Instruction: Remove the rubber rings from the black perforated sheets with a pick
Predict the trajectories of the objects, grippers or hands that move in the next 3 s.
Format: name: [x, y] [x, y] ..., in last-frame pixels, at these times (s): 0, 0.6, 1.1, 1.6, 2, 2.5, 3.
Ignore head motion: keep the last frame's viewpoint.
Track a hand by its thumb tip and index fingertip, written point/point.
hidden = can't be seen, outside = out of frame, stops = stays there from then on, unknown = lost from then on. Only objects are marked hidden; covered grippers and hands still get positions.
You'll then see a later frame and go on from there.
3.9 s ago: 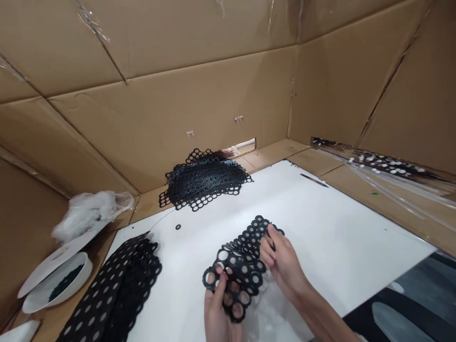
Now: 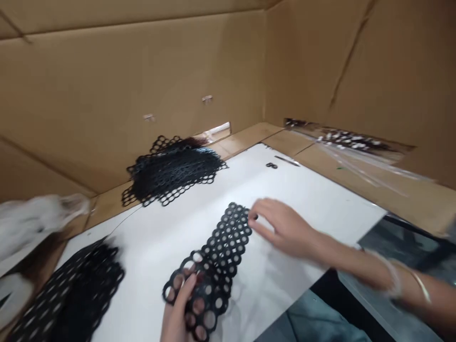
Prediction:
black perforated rubber sheet: [215, 264] [213, 260] [212, 271] [211, 271] [207, 277] [204, 289] hidden
left hand: [200, 277]/[191, 273] [199, 279]/[187, 279] [197, 280]/[185, 284] [198, 282]/[179, 266] [181, 292]/[180, 276] [195, 297]/[195, 293] unknown
right hand: [248, 223]/[249, 225] [194, 279]/[216, 284] [224, 241]/[231, 268] [265, 177]/[266, 181] [220, 275]/[223, 269] [199, 280]/[210, 297] [220, 251]/[229, 280]

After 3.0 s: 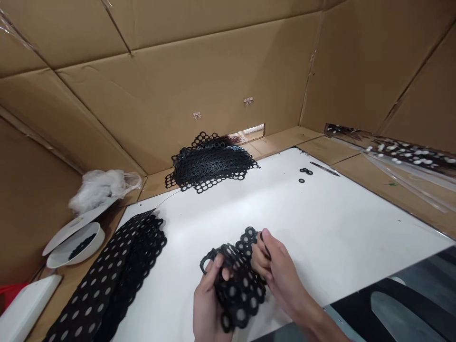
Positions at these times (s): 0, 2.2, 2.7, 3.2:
right hand: [260, 231]/[264, 259] [243, 259]/[258, 291] [232, 273]/[249, 298] [263, 226]/[272, 255]

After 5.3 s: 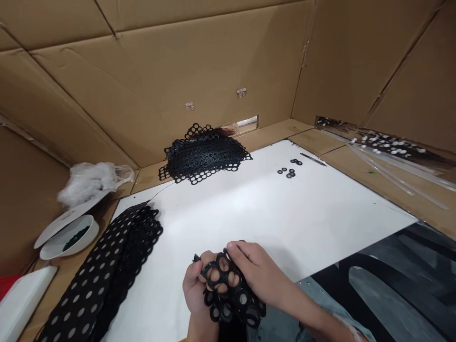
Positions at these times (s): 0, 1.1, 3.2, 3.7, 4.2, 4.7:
black perforated rubber sheet: [231, 289] [234, 253] [235, 293] [245, 301] [246, 294] [263, 304]
right hand: [226, 238]/[236, 266] [235, 250]/[248, 263] [253, 221]/[251, 242] [225, 253]/[247, 264] [230, 237]/[241, 264] [247, 253]/[264, 272]

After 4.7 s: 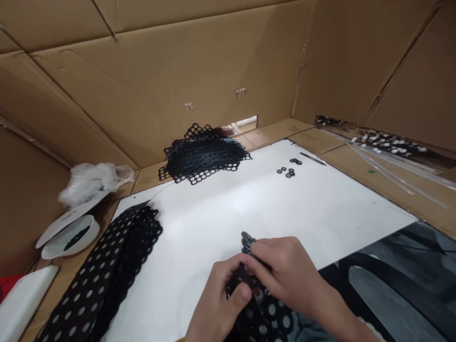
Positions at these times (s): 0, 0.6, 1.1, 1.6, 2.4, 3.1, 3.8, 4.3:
black perforated rubber sheet: [260, 304] [220, 271] outside [227, 316] [236, 317] [241, 303] [239, 320] [233, 294]
left hand: [245, 281]/[245, 264] [240, 309]/[212, 324] [214, 266]/[210, 309] [200, 250]/[200, 287] [215, 267]/[231, 250] [216, 249]/[216, 283] [228, 273]/[223, 303] unknown
right hand: [244, 253]/[261, 272] [198, 315]/[222, 324] [207, 257]/[216, 308] [271, 170]/[279, 192] [216, 263]/[230, 258] [256, 219]/[265, 254] [225, 249]/[245, 267] [245, 223]/[250, 253]

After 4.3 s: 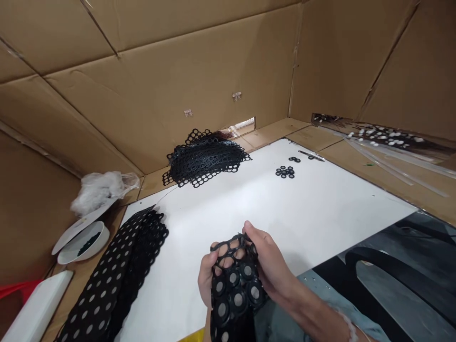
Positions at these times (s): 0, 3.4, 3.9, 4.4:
black perforated rubber sheet: [235, 287] hidden hidden [196, 247]
right hand: [244, 220]/[251, 249] [289, 165]/[292, 159] [293, 157]/[295, 155] [267, 164]/[267, 161]

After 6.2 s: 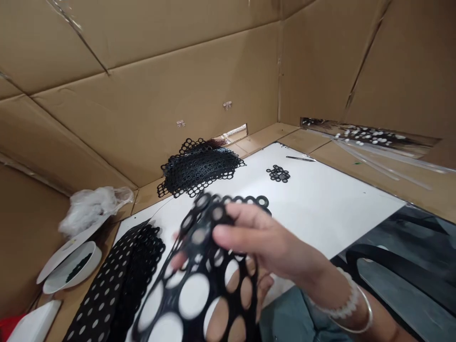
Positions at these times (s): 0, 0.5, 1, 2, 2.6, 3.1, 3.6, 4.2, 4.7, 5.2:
black perforated rubber sheet: [205, 276] [273, 244] [268, 244] [267, 233] [249, 253] [241, 259] [233, 259] [225, 277] [225, 276] [321, 299]
slim dark metal pick: [300, 159] [300, 159] [300, 159] [300, 159] [300, 159] [296, 162] [266, 209] [244, 236] [256, 251] [274, 263]
right hand: [222, 229]/[205, 238] [291, 242]/[302, 240] unknown

